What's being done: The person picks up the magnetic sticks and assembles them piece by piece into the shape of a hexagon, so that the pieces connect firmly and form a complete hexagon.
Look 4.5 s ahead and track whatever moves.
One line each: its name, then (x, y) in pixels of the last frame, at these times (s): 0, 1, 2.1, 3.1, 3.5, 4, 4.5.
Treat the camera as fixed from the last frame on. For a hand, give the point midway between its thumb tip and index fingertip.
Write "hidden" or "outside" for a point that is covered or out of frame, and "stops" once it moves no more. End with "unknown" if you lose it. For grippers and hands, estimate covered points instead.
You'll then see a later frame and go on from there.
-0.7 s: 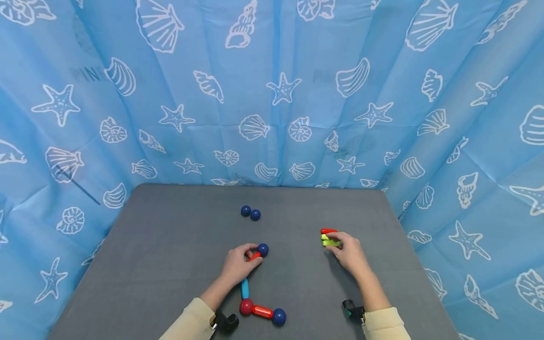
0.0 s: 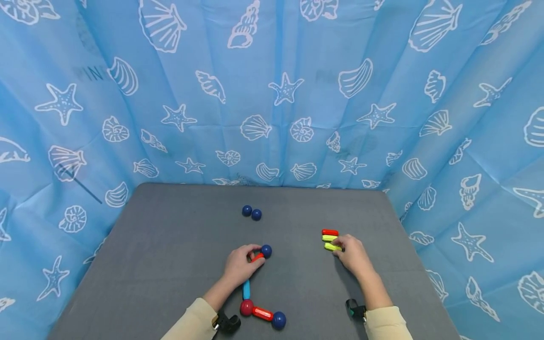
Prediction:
yellow magnetic stick: (332, 247) (311, 244) (283, 246) (271, 247) (268, 248) (263, 248) (263, 249)
right hand: (338, 249) (317, 247) (287, 247) (277, 247) (279, 246) (281, 234) (270, 213)

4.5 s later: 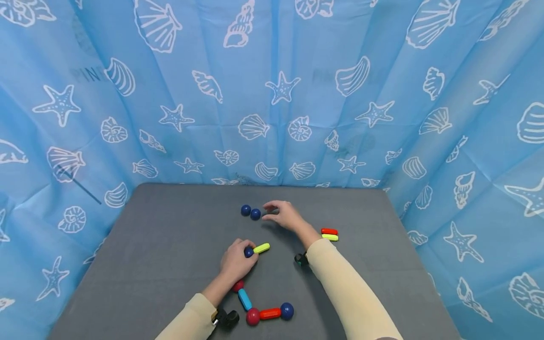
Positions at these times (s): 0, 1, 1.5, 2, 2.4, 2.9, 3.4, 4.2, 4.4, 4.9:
magnetic stick and ball assembly: (244, 297) (244, 297) (244, 300) (244, 302) (244, 304) (243, 307) stops
yellow magnetic stick: (262, 248) (261, 249) (261, 250) (259, 250) (257, 251) (256, 252) (254, 252) stops
blue magnetic ball: (256, 214) (258, 216) (268, 226) (270, 241) (270, 244) (268, 245) (263, 246) stops
right hand: (269, 212) (262, 214) (271, 225) (274, 240) (275, 243) (272, 244) (270, 245) (303, 237) (312, 236) (332, 237)

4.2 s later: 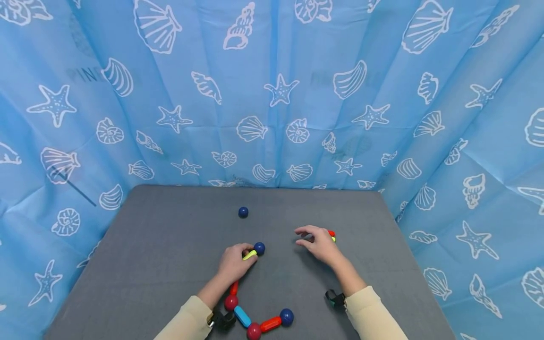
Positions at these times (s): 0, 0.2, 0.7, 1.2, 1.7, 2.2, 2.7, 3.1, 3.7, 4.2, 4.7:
blue magnetic ball: (259, 248) (259, 248) (259, 249) (258, 248) (258, 249) (257, 249) (255, 248) (253, 247) (246, 247) (243, 247) (240, 247)
yellow magnetic stick: (333, 239) (330, 239) (324, 238) (327, 241) (324, 244) (296, 241) (275, 244) (266, 244) (259, 244) (255, 245) (253, 245)
right hand: (301, 238) (310, 237) (330, 238) (330, 243) (327, 246) (297, 242) (277, 244) (268, 245) (266, 243) (265, 240) (263, 219)

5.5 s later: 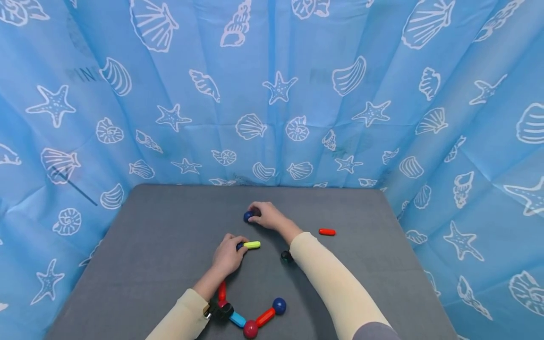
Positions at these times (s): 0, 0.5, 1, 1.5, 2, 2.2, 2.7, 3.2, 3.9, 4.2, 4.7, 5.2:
magnetic stick and ball assembly: (237, 318) (239, 316) (240, 319) (240, 319) (237, 318) (237, 319) (236, 319) (237, 317) (228, 301) (228, 301) (214, 286) (217, 287)
blue magnetic ball: (249, 217) (263, 225) (269, 237) (270, 244) stops
red magnetic stick: (327, 231) (327, 231) (327, 231) (327, 231) (327, 231) (327, 231) (323, 230) (322, 234) (292, 256) (280, 257) (276, 258) (275, 260)
left hand: (254, 246) (254, 245) (254, 244) (258, 245) (260, 245) (261, 245) (260, 245) (255, 243) (270, 288) (278, 310) (282, 314) (281, 297)
right hand: (254, 215) (266, 224) (274, 237) (275, 243) (277, 245) (279, 243) (321, 229) (327, 236) (297, 256) (285, 258) (281, 258) (280, 261)

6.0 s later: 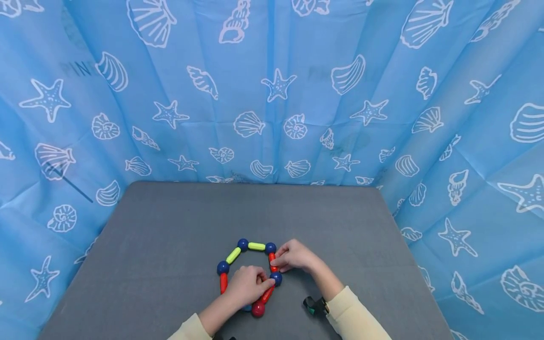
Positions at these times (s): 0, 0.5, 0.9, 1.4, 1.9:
magnetic stick and ball assembly: (249, 277) (250, 272) (256, 271) (267, 267) (272, 263)
yellow magnetic stick: (233, 255) (234, 255) (241, 251) (257, 239) (262, 234)
blue magnetic ball: (243, 245) (243, 244) (251, 241) (268, 232) (274, 228)
yellow magnetic stick: (257, 246) (257, 246) (264, 244) (279, 238) (285, 234)
blue magnetic ball: (270, 248) (270, 248) (277, 247) (289, 246) (296, 242)
red magnetic stick: (273, 262) (273, 262) (279, 262) (292, 259) (298, 254)
left hand: (276, 283) (234, 270) (245, 275) (260, 258) (263, 253)
right hand: (277, 263) (278, 255) (280, 263) (291, 260) (297, 255)

